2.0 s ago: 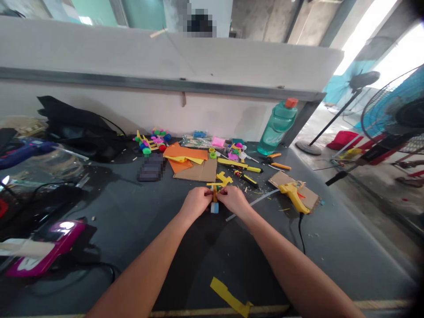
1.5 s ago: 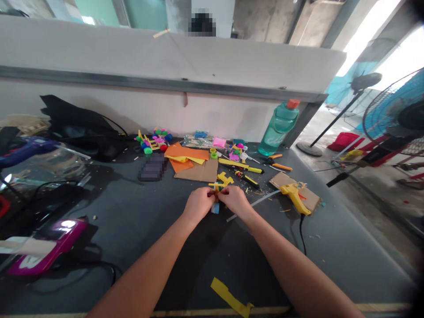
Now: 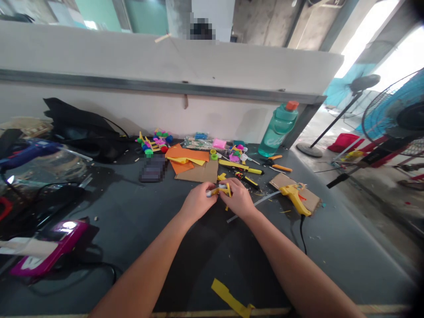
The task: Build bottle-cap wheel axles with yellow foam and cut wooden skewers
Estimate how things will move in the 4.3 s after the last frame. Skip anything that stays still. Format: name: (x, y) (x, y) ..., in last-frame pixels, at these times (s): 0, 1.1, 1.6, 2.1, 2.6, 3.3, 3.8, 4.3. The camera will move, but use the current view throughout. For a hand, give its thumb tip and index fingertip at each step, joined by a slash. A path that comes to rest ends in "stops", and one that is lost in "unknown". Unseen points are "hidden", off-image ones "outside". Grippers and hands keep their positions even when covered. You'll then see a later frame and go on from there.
left hand: (216, 195)/(216, 189) (210, 193)/(212, 190) (210, 190)/(211, 190) (211, 190)/(213, 190) stops

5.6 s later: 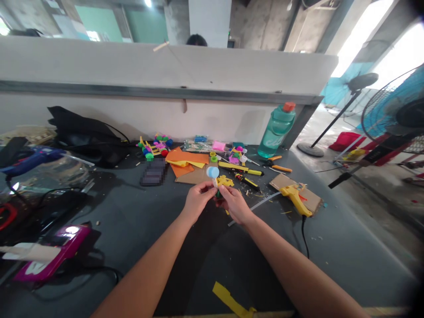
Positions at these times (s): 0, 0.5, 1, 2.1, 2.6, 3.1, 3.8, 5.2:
bottle-cap wheel assembly with yellow foam: (217, 186) (225, 184) (222, 190) (213, 195) (212, 195) (213, 196) (214, 196) (216, 193)
left hand: (216, 188)/(218, 186) (219, 191)/(220, 183) (215, 187)/(219, 183) (209, 198)/(215, 194) (209, 199)/(215, 196) (212, 199)/(215, 196) (210, 196)/(212, 179) (215, 194)/(217, 192)
right hand: (220, 186)/(216, 192) (225, 186)/(223, 184) (220, 189)/(217, 188) (220, 200)/(217, 198) (218, 194)/(214, 196) (219, 193)/(215, 194) (220, 191)/(215, 192) (221, 191)/(217, 190)

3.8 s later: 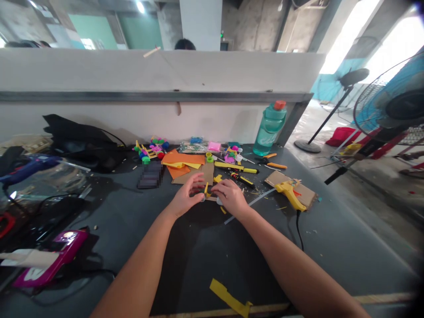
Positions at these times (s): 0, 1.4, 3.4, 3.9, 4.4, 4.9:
yellow hot glue gun: (289, 193) (289, 193) (283, 184) (227, 207) (222, 207) (223, 206)
left hand: (205, 195)/(207, 179) (210, 193)/(212, 192) (205, 193)/(206, 196) stops
right hand: (215, 190)/(210, 192) (217, 190)/(212, 190) (269, 194)/(267, 187) (224, 215)/(222, 213) (217, 215)/(216, 213) (218, 213)/(218, 213)

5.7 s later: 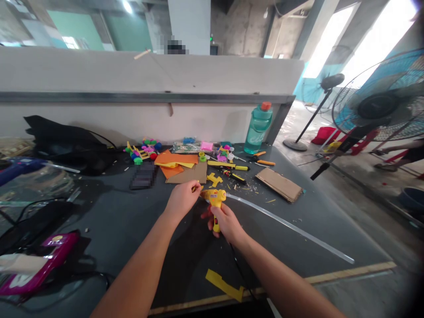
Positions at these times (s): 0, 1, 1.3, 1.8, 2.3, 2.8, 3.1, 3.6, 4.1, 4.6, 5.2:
right hand: (210, 207)/(210, 209) (212, 210)/(213, 213) (212, 210)/(213, 215) (214, 212)/(213, 220) (215, 212)/(214, 218) (211, 208)/(211, 212) (210, 208)/(211, 210) (215, 209)/(214, 211) (215, 210)/(214, 218) stops

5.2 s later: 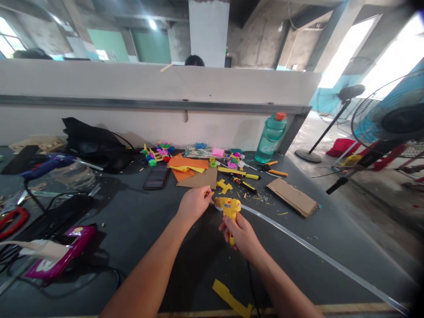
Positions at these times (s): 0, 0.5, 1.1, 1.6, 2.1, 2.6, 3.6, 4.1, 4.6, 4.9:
yellow hot glue gun: (230, 210) (230, 210) (232, 210) (234, 210) (235, 209) (286, 198) (290, 203) stops
left hand: (212, 194)/(211, 198) (211, 194)/(211, 197) (211, 194)/(211, 197) (211, 194)/(210, 198) (209, 194)/(209, 198) (207, 192)/(206, 196) (202, 191)/(207, 181) (204, 199)/(211, 192) (205, 200)/(212, 196) (205, 200)/(212, 196)
right hand: (225, 217)/(224, 224) (226, 219)/(224, 228) (227, 217)/(226, 219) (227, 217)/(226, 218) (230, 216)/(228, 217) (281, 206)/(286, 202) (219, 203)/(214, 191) (216, 199)/(213, 200) stops

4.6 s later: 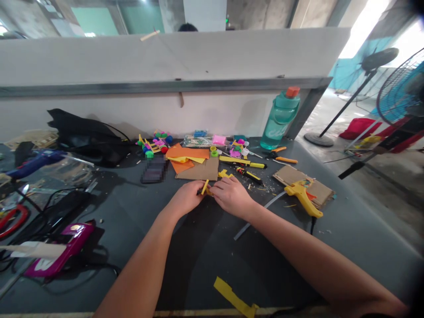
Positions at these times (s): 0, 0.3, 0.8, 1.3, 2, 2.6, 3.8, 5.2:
right hand: (214, 194)/(212, 194) (214, 193)/(214, 195) (214, 196)/(213, 197) (214, 197)/(212, 197) (214, 197)/(212, 198) (215, 197)/(211, 198) (215, 199)/(210, 199) (216, 198)/(213, 204)

